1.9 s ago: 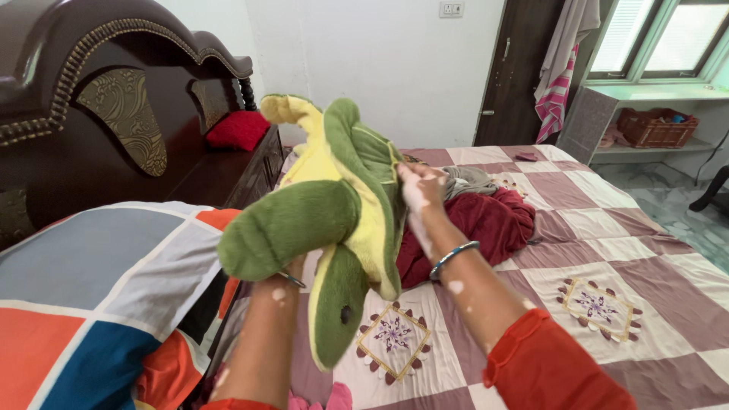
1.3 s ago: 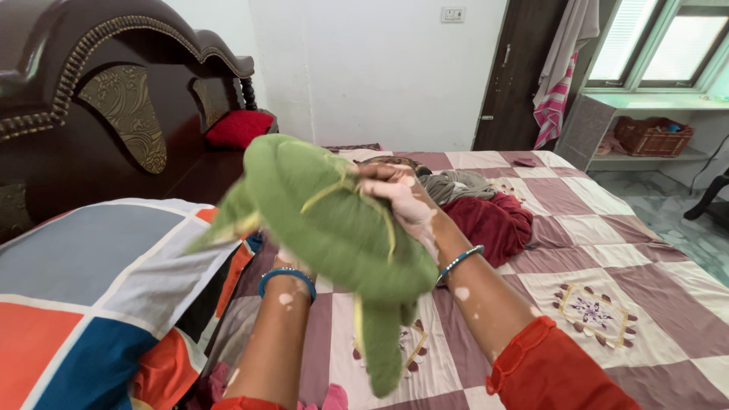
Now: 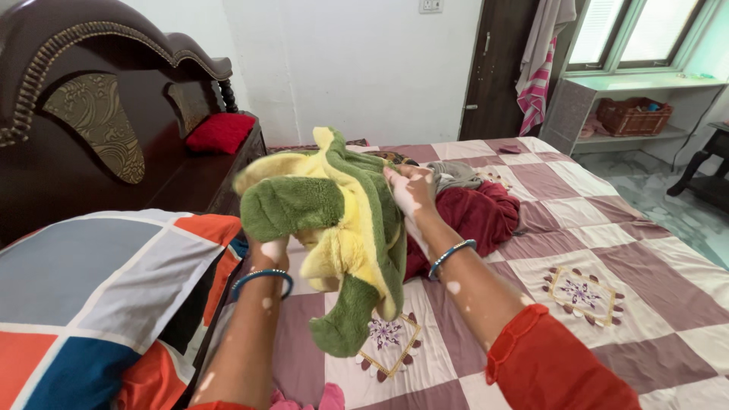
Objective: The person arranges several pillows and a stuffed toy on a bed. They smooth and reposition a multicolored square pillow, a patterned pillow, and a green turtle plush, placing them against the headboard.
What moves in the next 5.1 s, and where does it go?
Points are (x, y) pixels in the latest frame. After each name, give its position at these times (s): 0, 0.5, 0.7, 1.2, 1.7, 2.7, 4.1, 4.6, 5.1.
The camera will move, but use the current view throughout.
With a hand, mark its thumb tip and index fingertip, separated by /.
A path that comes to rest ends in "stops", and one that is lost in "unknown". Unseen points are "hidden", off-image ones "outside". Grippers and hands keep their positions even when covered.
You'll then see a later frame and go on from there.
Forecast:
green turtle plush: (351, 222) (362, 227) (343, 218) (325, 198) (234, 155) outside outside outside hidden
left hand: (274, 197)/(280, 192) (333, 178)/(323, 179) (336, 178)/(327, 160) (311, 158)/(310, 155) (184, 134)/(178, 123) outside (24, 234)/outside (210, 208)/(214, 196) (421, 210)/(430, 204)
right hand: (383, 172)/(384, 172) (358, 195)/(359, 193) (382, 167)/(393, 143) (404, 204)/(421, 209) (324, 184)/(310, 176) outside (57, 237)/(55, 202) (235, 197)/(232, 186) (456, 199)/(448, 193)

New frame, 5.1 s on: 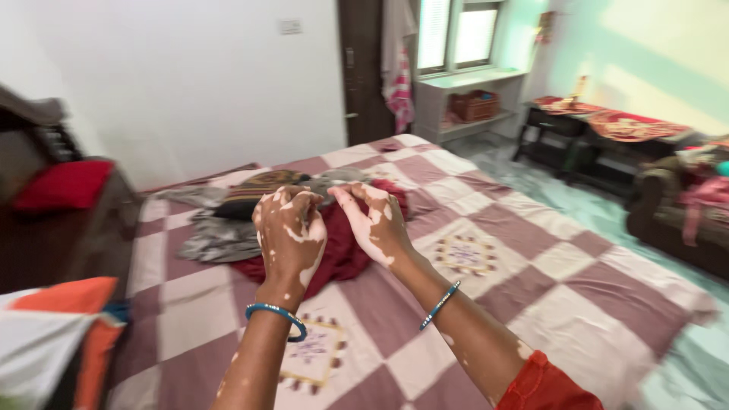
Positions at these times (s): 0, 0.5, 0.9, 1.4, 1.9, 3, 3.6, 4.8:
left hand: (311, 209)/(318, 202) (537, 199)/(545, 194) (631, 179)/(641, 174) (676, 162)/(685, 161) outside (687, 93)/(691, 94) (606, 77)/(606, 77) (470, 60)/(470, 61)
right hand: (340, 192)/(333, 188) (575, 188)/(559, 189) (689, 168)/(667, 173) (719, 144)/(707, 149) outside (713, 72)/(705, 77) (627, 58)/(620, 62) (483, 40)/(479, 44)

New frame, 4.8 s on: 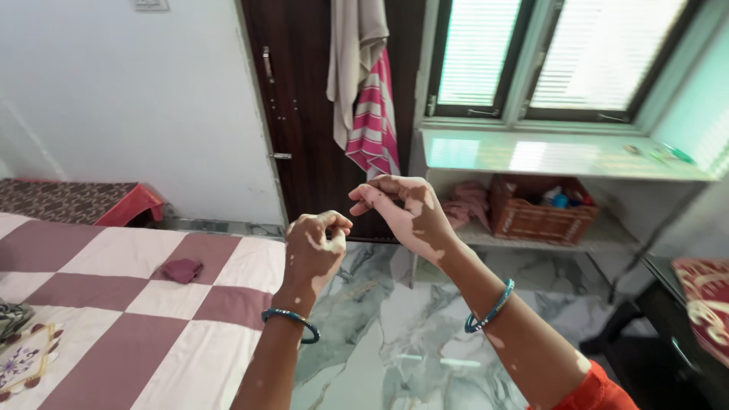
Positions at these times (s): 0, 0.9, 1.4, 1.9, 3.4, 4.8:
left hand: (339, 229)/(347, 230) (275, 107)/(280, 109) (245, 102)/(249, 101) (169, 108)/(170, 106) outside outside
right hand: (369, 190)/(357, 197) (289, 82)/(284, 88) (259, 75)/(255, 83) (181, 80)/(177, 89) outside outside

